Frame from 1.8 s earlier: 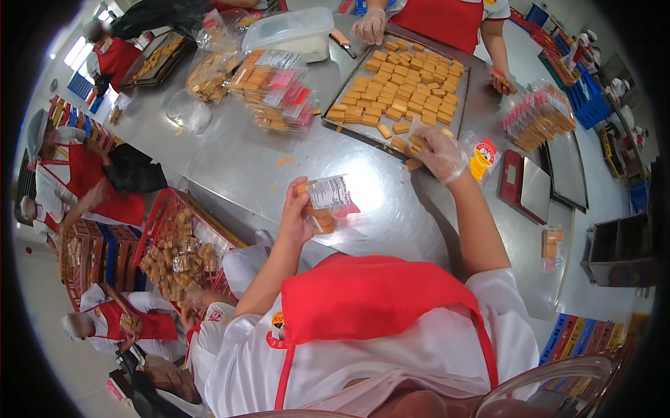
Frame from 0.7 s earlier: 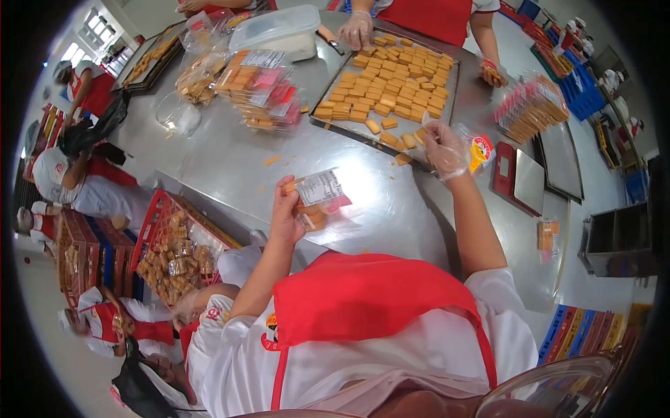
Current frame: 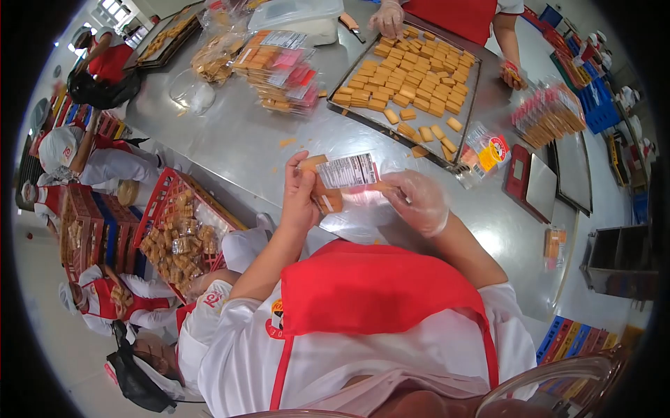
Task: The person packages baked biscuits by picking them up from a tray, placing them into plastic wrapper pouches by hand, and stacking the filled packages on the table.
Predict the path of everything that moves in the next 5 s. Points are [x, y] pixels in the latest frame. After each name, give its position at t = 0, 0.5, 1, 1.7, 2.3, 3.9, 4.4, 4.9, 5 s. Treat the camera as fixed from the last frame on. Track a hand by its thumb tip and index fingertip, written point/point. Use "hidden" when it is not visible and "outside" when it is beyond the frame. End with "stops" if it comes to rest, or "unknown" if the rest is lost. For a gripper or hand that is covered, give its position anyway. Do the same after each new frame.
clear labelled biscuit pouch: [341, 180] [345, 196] [363, 211] [363, 204] [361, 205] [366, 207] [359, 199] [325, 162] [319, 156]
left hand: [312, 173]/[306, 153] [313, 181]/[309, 157] [349, 207]/[337, 169] [342, 203]/[329, 162] [343, 202]/[322, 160] [358, 214]/[338, 175] [346, 192]/[315, 152] [320, 170]/[290, 141] [308, 163]/[287, 139]
right hand: [386, 195]/[380, 183] [395, 207]/[379, 208] [369, 220]/[361, 198] [363, 221]/[351, 196] [365, 219]/[359, 197] [363, 212]/[357, 206] [396, 183]/[363, 180] [417, 135]/[414, 130] [440, 108]/[439, 107]

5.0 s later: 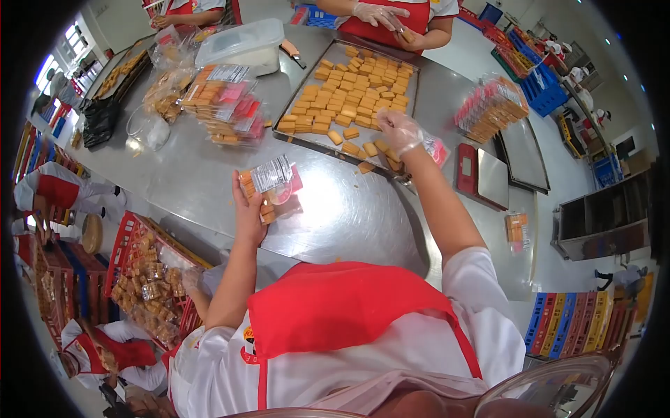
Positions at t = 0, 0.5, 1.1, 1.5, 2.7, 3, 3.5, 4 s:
clear labelled biscuit pouch: [270, 185] [267, 188] [265, 188] [264, 189] [264, 189] [265, 187] [292, 197] [296, 196]
stack of golden biscuits: hidden [387, 123] [400, 132] [400, 126] [399, 112] [403, 108] [337, 189] [328, 192]
left hand: [260, 193]/[238, 172] [247, 190]/[241, 172] [245, 191]/[238, 173] [244, 191]/[237, 173] [244, 193]/[238, 174] [255, 197]/[235, 177] [280, 209]/[244, 168] [288, 209]/[250, 168]
right hand: [380, 122]/[380, 121] [387, 128]/[392, 126] [400, 138]/[404, 130] [400, 130]/[404, 119] [398, 126]/[401, 111] [393, 119]/[406, 104] [340, 201]/[330, 175] [336, 202]/[323, 179]

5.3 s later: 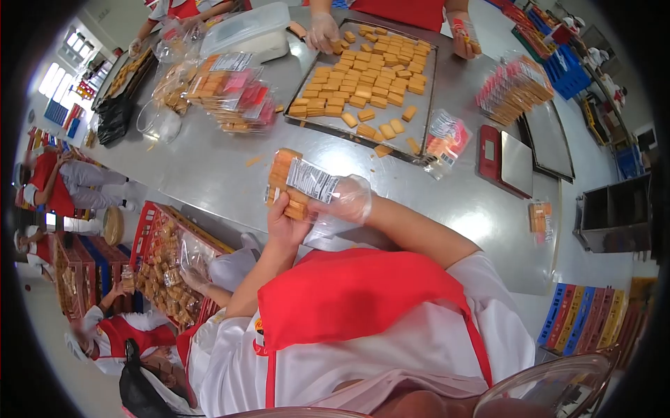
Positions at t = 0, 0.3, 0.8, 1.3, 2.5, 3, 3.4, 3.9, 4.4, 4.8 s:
clear labelled biscuit pouch: [301, 185] [277, 181] [269, 183] [270, 181] [264, 178] [269, 164] [271, 168] [271, 167] [277, 173] [285, 173]
stack of golden biscuits: hidden hidden hidden [407, 103] [402, 109] [319, 181] [322, 191] [325, 184] [315, 193] hidden
left hand: [282, 194]/[294, 176] [261, 189]/[271, 173] [252, 191]/[261, 174] [254, 192]/[263, 176] [249, 189]/[260, 171] [254, 173]/[261, 158] [258, 179]/[262, 158] [264, 177]/[266, 159] [269, 181]/[270, 163] [279, 187]/[278, 164]
right hand: [308, 207]/[302, 186] [319, 204]/[308, 189] [363, 113]/[368, 113] [406, 105]/[414, 102] [404, 116]/[407, 96] [328, 197]/[320, 163] [333, 199]/[318, 174] [333, 191]/[320, 166] [328, 193]/[318, 165] [334, 174]/[327, 144]

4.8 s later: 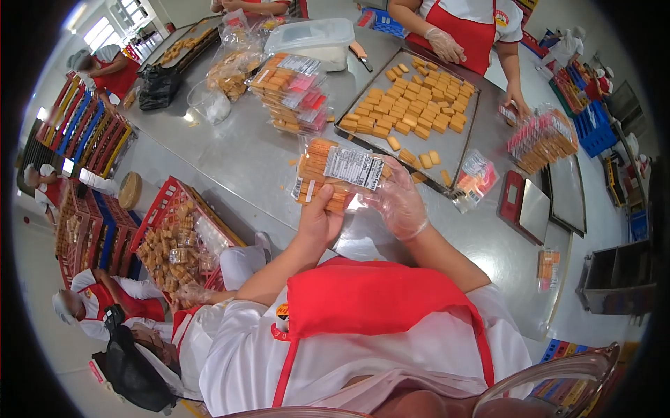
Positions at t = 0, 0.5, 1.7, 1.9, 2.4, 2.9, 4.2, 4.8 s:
clear labelled biscuit pouch: [337, 176] [338, 175] [367, 223] [347, 207] [347, 206] [353, 219] [359, 242] [358, 242]
golden rectangular biscuit: [394, 143] [394, 143] [394, 143] [394, 143] [388, 171] [377, 219] hidden hidden
left hand: [329, 187]/[330, 167] [328, 187]/[333, 168] [350, 234]/[350, 216] [333, 213]/[328, 198] [332, 218]/[329, 203] [345, 232]/[345, 212] [352, 261]/[359, 222] [349, 265]/[354, 224]
right hand: [381, 186]/[380, 159] [379, 178]/[371, 160] [384, 208]/[372, 205] [418, 142]/[416, 138] [395, 140]/[398, 135] [394, 221]/[386, 208] [391, 245]/[391, 244] [389, 245]/[394, 241]

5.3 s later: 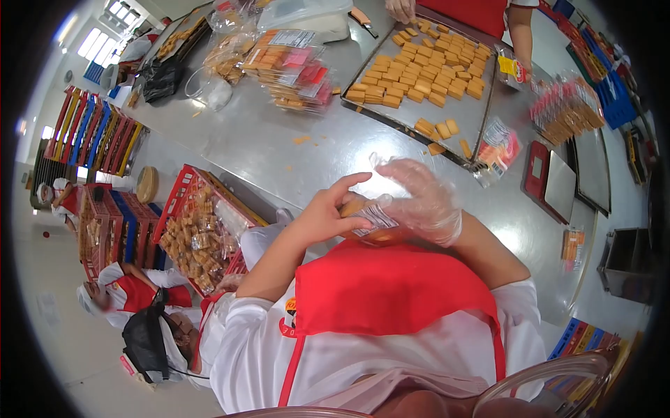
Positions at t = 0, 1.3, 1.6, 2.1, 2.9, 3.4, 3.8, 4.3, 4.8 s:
clear labelled biscuit pouch: [372, 217] [374, 179] [378, 185] [374, 176] [379, 165] [504, 146] [565, 188] [565, 191] [570, 190]
left hand: [368, 230]/[367, 178] [365, 186]/[335, 140] [310, 157]/[339, 144] [365, 190]/[332, 140] [354, 181]/[350, 139] [337, 165]/[333, 146] [317, 163]/[321, 148] [310, 165]/[317, 149] [324, 171]/[324, 156]
right hand: [389, 221]/[387, 203] [403, 163]/[390, 158] [405, 204]/[400, 191] [399, 201]/[389, 186] [416, 186]/[414, 163] [535, 171]/[523, 170] [577, 213]/[570, 211] [571, 232]/[560, 232] [576, 197]/[574, 201]

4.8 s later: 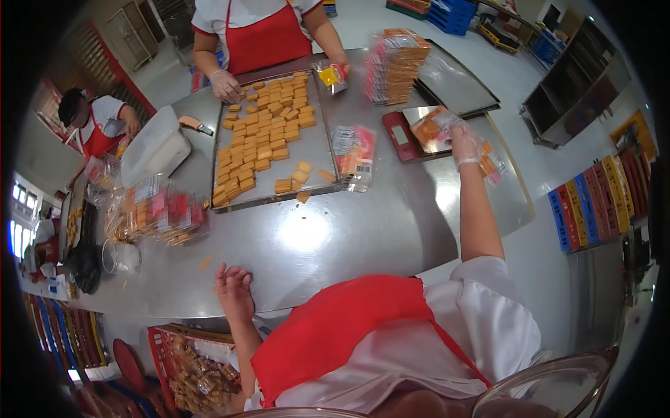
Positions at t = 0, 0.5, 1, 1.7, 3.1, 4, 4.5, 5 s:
clear labelled biscuit pouch: [435, 127] [316, 271] [290, 266] [294, 275] [293, 276] [294, 276] [294, 276] [303, 267]
left hand: [232, 277]/[226, 265] [302, 282]/[300, 267] [279, 274]/[276, 255] [277, 277]/[279, 264] [266, 274]/[277, 263] [267, 274]/[278, 262] [267, 274]/[277, 263] [291, 271]/[295, 269]
right hand: [445, 128]/[447, 132] [339, 211]/[333, 203] [401, 167]/[398, 157] [325, 249]/[332, 251] [325, 244]/[326, 247] [325, 244]/[327, 246] [325, 242]/[327, 245] [308, 273]/[303, 253]

